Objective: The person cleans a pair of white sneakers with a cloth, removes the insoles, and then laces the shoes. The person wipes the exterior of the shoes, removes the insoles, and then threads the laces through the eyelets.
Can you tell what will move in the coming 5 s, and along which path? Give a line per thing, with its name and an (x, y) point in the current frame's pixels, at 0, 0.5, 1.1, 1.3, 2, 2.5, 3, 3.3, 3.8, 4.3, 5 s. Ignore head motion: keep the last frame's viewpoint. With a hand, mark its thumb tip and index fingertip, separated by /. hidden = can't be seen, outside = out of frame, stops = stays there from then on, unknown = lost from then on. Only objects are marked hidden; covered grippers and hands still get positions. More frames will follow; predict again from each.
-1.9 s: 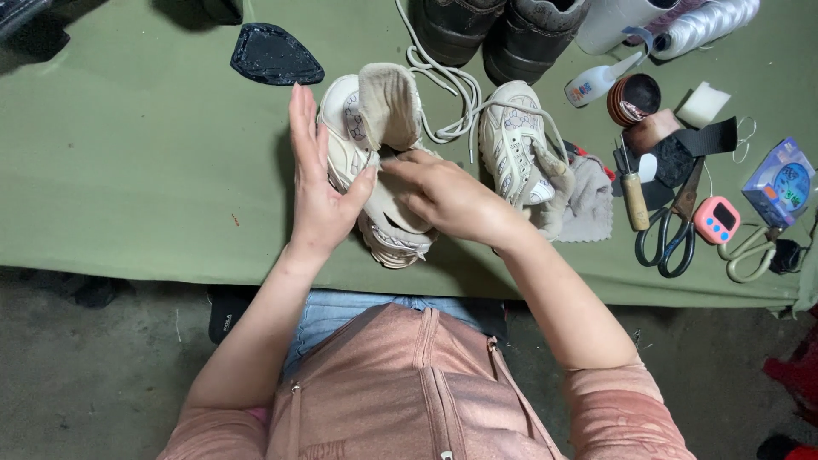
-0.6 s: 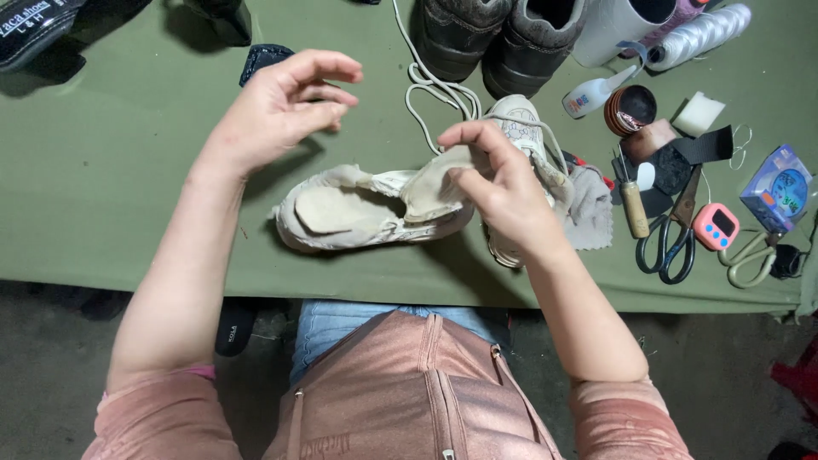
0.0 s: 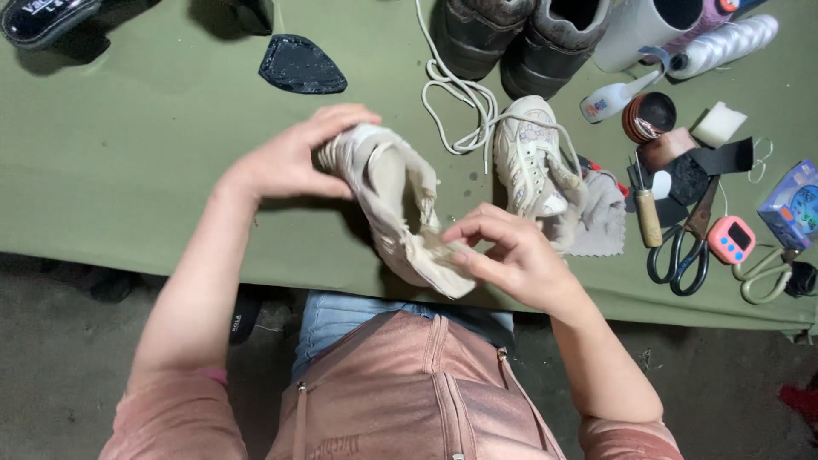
white patterned sneaker: (396, 204) (407, 163) (419, 169) (421, 172) (419, 173) (425, 169) (430, 168) stops
beige insole: (390, 179) (423, 120) (426, 141) (429, 142) (429, 137) (437, 136) (444, 114) (447, 116) (447, 109) (437, 135) (437, 137)
left hand: (357, 195)/(373, 119) (412, 158)/(395, 96) (398, 159)/(398, 116) (401, 160)/(399, 116) (401, 162)/(395, 113) (409, 162)/(402, 114) (410, 163)/(408, 119) (406, 167)/(407, 123) (408, 161)/(406, 118) (406, 162)/(398, 121) (401, 156)/(396, 121)
right hand: (456, 247)/(447, 230) (443, 102)/(448, 82) (443, 120)/(455, 127) (440, 117)/(452, 114) (451, 112)/(456, 115) (454, 136)/(452, 124) (436, 164)/(425, 135) (430, 158)/(430, 153) (432, 160)/(427, 151) (426, 180)/(423, 172) (491, 156)/(486, 116)

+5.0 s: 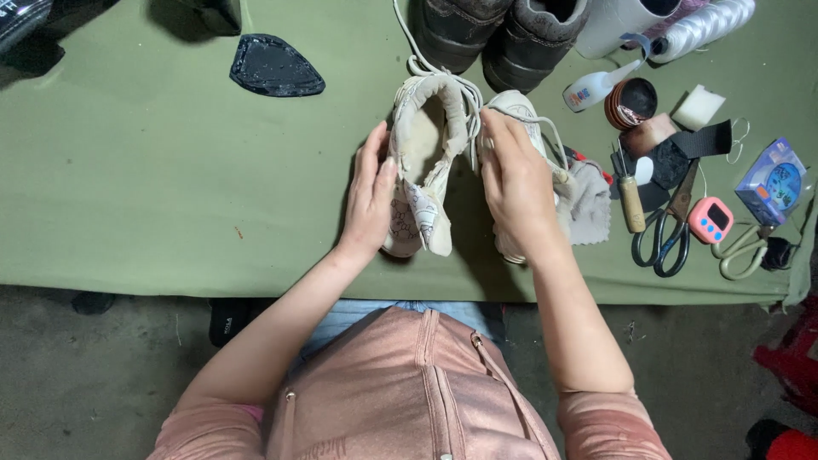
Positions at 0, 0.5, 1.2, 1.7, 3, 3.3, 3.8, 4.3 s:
white patterned sneaker: (421, 166) (417, 171) (413, 173) (421, 174) (420, 172) (422, 172) (380, 175) (373, 166)
off-white shoelace: (472, 102) (472, 102) (472, 102) (472, 102) (472, 102) (472, 102) (487, 117) (534, 83)
left hand: (385, 158)/(378, 120) (417, 204)/(430, 166) (389, 170)/(369, 119) (414, 195)/(410, 157) (437, 192)/(397, 134) (448, 198)/(400, 133) (377, 191)/(342, 140) (377, 182)/(316, 127)
right hand: (479, 154)/(472, 112) (454, 182)/(443, 177) (455, 160)/(456, 125) (427, 150)/(420, 129) (444, 145)/(432, 139) (448, 144)/(437, 132) (501, 123)/(493, 109) (565, 94)/(564, 92)

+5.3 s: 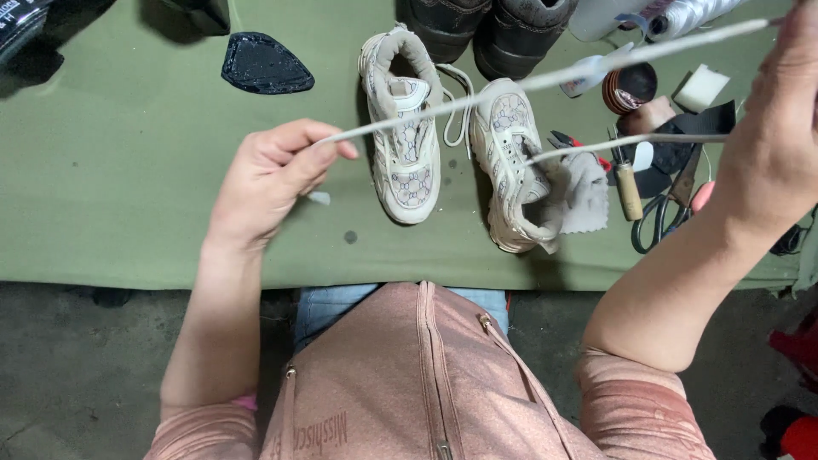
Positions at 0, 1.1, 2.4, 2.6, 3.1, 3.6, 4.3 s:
off-white shoelace: (550, 80) (431, 163) stops
left hand: (339, 153)/(354, 161) (406, 178)/(408, 150) (411, 186)/(414, 158) (412, 186)/(417, 159) (408, 187)/(416, 159) (413, 193)/(412, 168) (415, 191)/(420, 164)
right hand: (801, 19)/(770, 57) (443, 165)/(436, 159) (435, 166)/(430, 166) (441, 161)/(434, 163) (438, 169)/(441, 177) stops

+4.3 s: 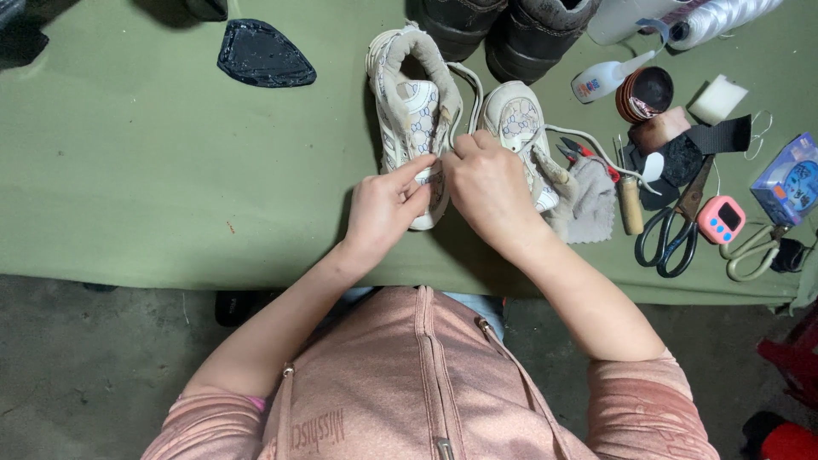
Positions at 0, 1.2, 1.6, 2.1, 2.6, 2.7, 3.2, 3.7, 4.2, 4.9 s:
off-white shoelace: (441, 157) (443, 154) (442, 141) (411, 149) (409, 152) (407, 151) (405, 146) (414, 147) (406, 149) (402, 156)
left hand: (425, 187)/(432, 160) (426, 161)/(429, 154) (404, 156)/(407, 165) (402, 149)/(398, 138) (389, 134)/(375, 105) (389, 133)/(375, 105) (397, 129)/(381, 105) (398, 129)/(388, 109) (395, 146)/(388, 135) (401, 172)/(380, 142)
right hand: (456, 167)/(456, 169) (444, 156)/(448, 145) (446, 135)/(436, 129) (420, 157)/(417, 146) (419, 146)/(419, 146) (420, 144)/(419, 146) (414, 144)/(415, 146) (425, 145)/(426, 143) (414, 149)/(411, 150) (404, 155)/(400, 155)

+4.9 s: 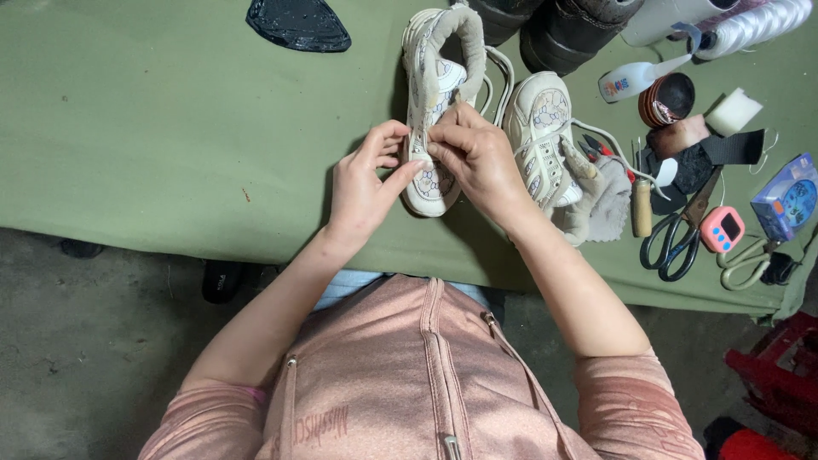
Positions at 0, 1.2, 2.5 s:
white patterned sneaker: (437, 111) (455, 125) (454, 131)
off-white shoelace: (426, 144) (419, 169) (294, 123)
left hand: (423, 161)/(405, 128) (415, 171)/(411, 147) (42, 89)/(15, 45)
right hand: (427, 144)/(424, 144) (473, 112)/(482, 67) (455, 144)/(483, 130)

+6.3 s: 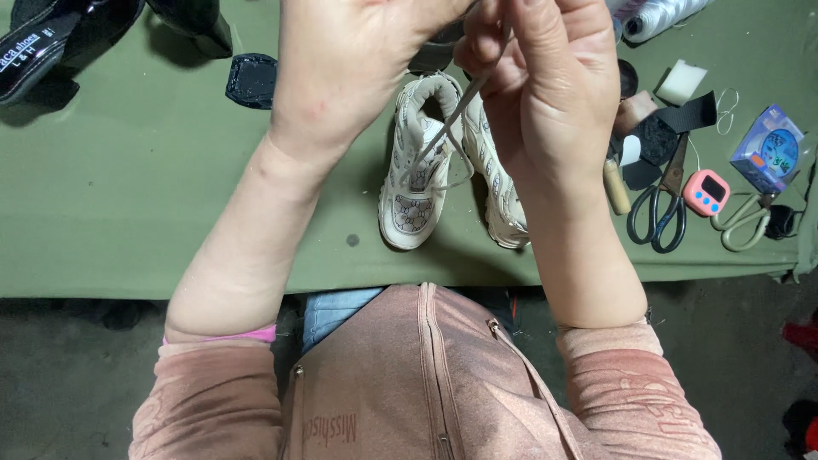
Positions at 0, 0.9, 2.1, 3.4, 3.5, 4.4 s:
off-white shoelace: (460, 109) (466, 122) (533, 16) (409, 179) stops
right hand: outside (566, 4)/(562, 24) outside/(559, 30) (459, 150)/(461, 139) (448, 161)/(448, 155) (423, 168)/(422, 169)

